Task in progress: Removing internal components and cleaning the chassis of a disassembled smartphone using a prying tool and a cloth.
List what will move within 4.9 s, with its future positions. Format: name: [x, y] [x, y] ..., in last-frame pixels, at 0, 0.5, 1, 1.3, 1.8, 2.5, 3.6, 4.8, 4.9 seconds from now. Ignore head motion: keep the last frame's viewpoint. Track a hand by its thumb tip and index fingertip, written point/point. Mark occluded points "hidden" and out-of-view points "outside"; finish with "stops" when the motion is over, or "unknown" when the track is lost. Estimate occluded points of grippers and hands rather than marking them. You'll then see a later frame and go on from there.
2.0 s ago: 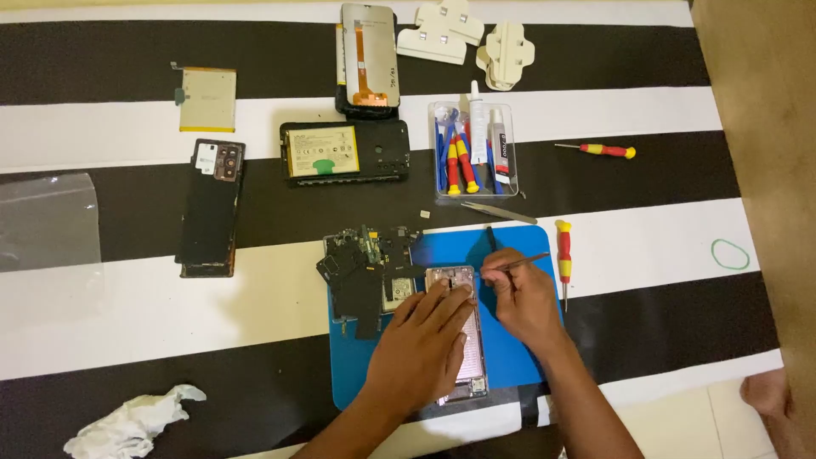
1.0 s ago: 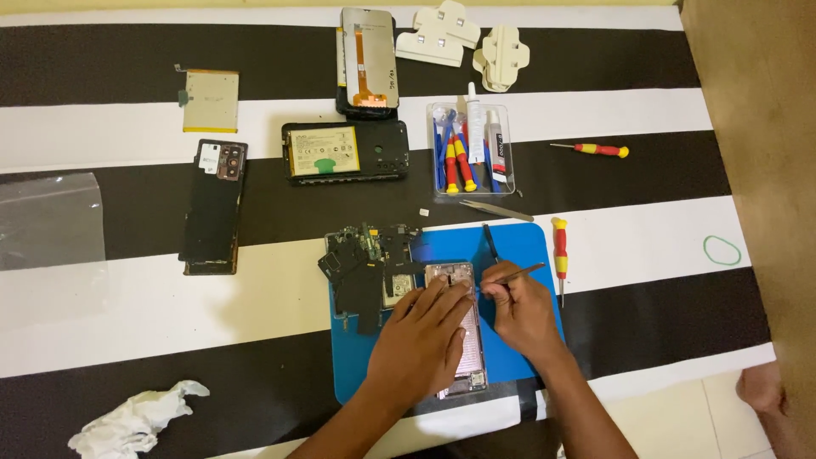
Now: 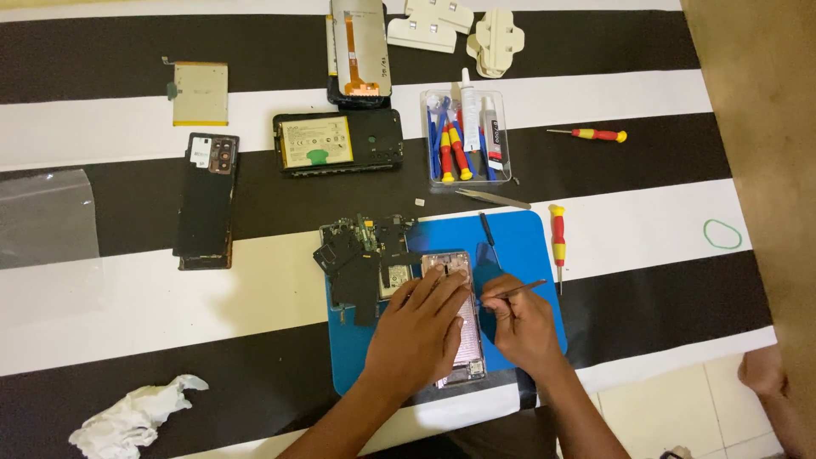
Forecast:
thin metal prying tool: [515, 291] [516, 310] [517, 325] [520, 330] [521, 335] [522, 345] [528, 353] [528, 378] [529, 374]
right hand: [491, 296]/[486, 301] [493, 314]/[492, 320] [494, 330]/[490, 332] [497, 335]/[491, 336] [498, 341]/[493, 342] [500, 352]/[494, 356] [498, 354]/[496, 351] [500, 372]/[498, 372] [499, 369]/[499, 368]

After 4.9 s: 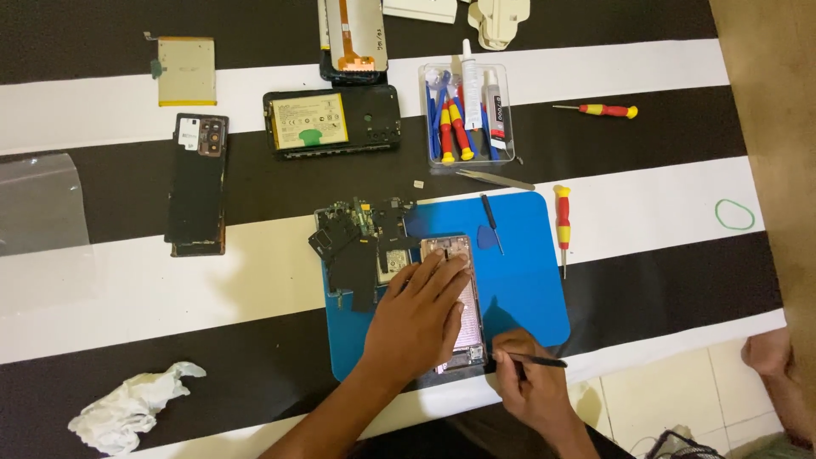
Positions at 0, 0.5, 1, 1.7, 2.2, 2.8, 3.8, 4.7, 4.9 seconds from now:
thin metal prying tool: [530, 360] [526, 339] [523, 323] [521, 299] [518, 276] [515, 250] [513, 243] [513, 245] [515, 257]
right hand: [500, 354]/[500, 353] [498, 336]/[493, 338] [496, 321]/[493, 322] [493, 303]/[490, 303] [490, 282]/[486, 281] [486, 258]/[487, 262] [486, 249]/[483, 250] [484, 249]/[482, 253] [487, 259]/[484, 258]

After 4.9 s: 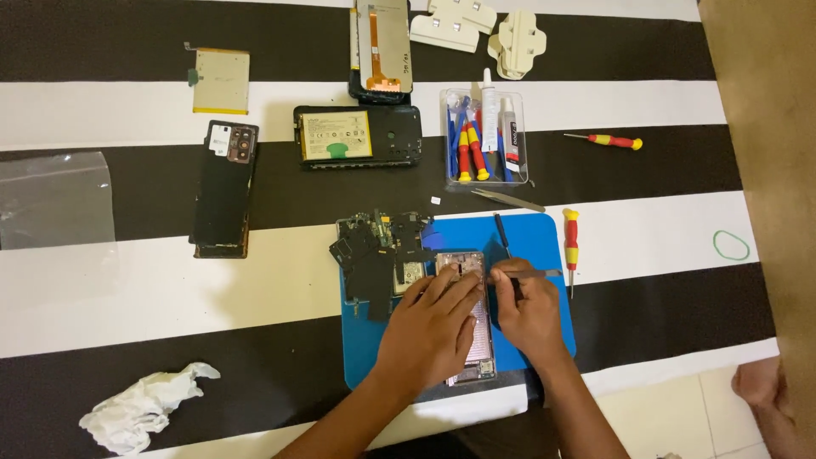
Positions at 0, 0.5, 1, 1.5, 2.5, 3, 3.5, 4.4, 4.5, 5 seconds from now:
right hand: [498, 275]/[495, 274] [498, 265]/[495, 265] [497, 268]/[494, 280] [496, 256]/[488, 269] [499, 265]/[491, 281] [500, 261]/[492, 276] [502, 268]/[495, 273] [500, 271]/[490, 270] stops

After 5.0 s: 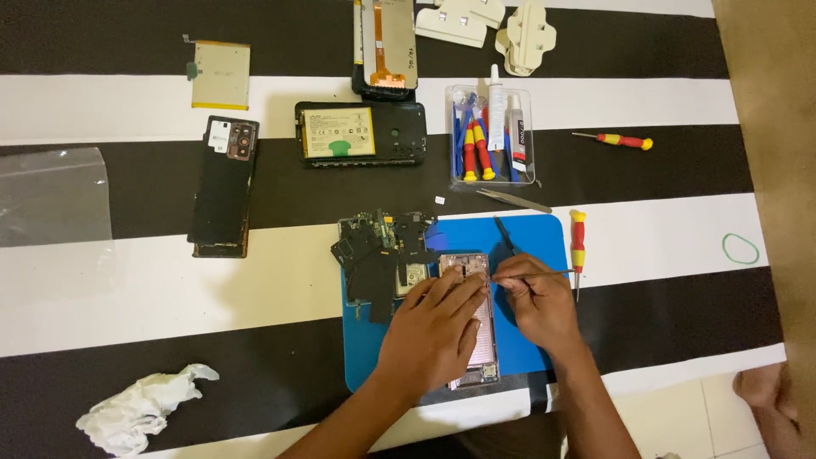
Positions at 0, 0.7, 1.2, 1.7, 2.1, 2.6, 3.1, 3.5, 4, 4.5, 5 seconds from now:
thin metal prying tool: [532, 274] [531, 277] [530, 283] [532, 274] [530, 276] [531, 266] [531, 260] [529, 270] [530, 274] [530, 272] [528, 252]
right hand: [503, 278]/[494, 281] [500, 277]/[492, 280] [500, 286]/[498, 297] [502, 275]/[494, 284] [504, 274]/[492, 278] [504, 264]/[491, 270] [503, 258]/[491, 264] [504, 268]/[493, 276] [505, 273]/[497, 286] [504, 273]/[502, 288] [504, 253]/[493, 262]

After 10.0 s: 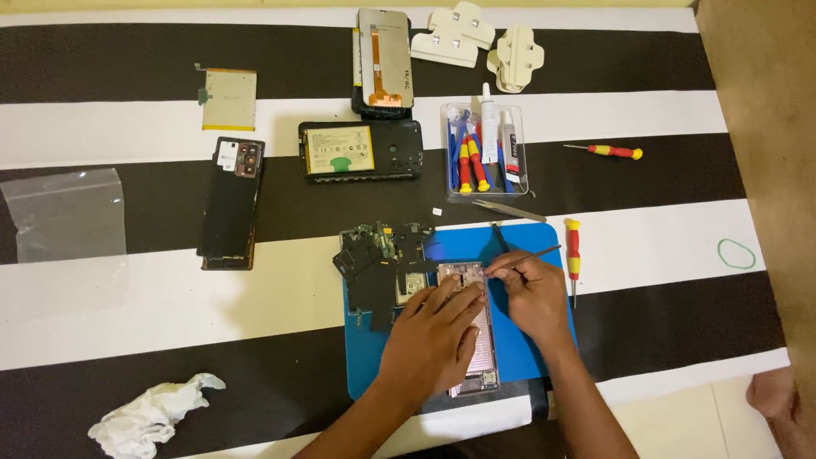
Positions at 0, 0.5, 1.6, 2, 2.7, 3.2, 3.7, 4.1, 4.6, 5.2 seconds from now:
thin metal prying tool: [524, 258] [523, 255] [524, 254] [526, 258] [517, 249] [517, 246] [547, 267] [531, 261] [524, 262] [525, 275]
left hand: [475, 329]/[484, 297] [476, 330]/[484, 299] [476, 330]/[484, 298] [476, 330]/[485, 299] [476, 330]/[485, 299] [477, 330]/[485, 300] [456, 357]/[481, 316] [471, 335]/[484, 295] stops
right hand: [498, 262]/[488, 272] [499, 258]/[487, 268] [498, 260]/[490, 269] [499, 262]/[490, 274] [498, 256]/[487, 269] [498, 254]/[486, 264] [514, 279]/[503, 277] [506, 273]/[498, 272] [501, 272]/[492, 274] [498, 280]/[491, 286]

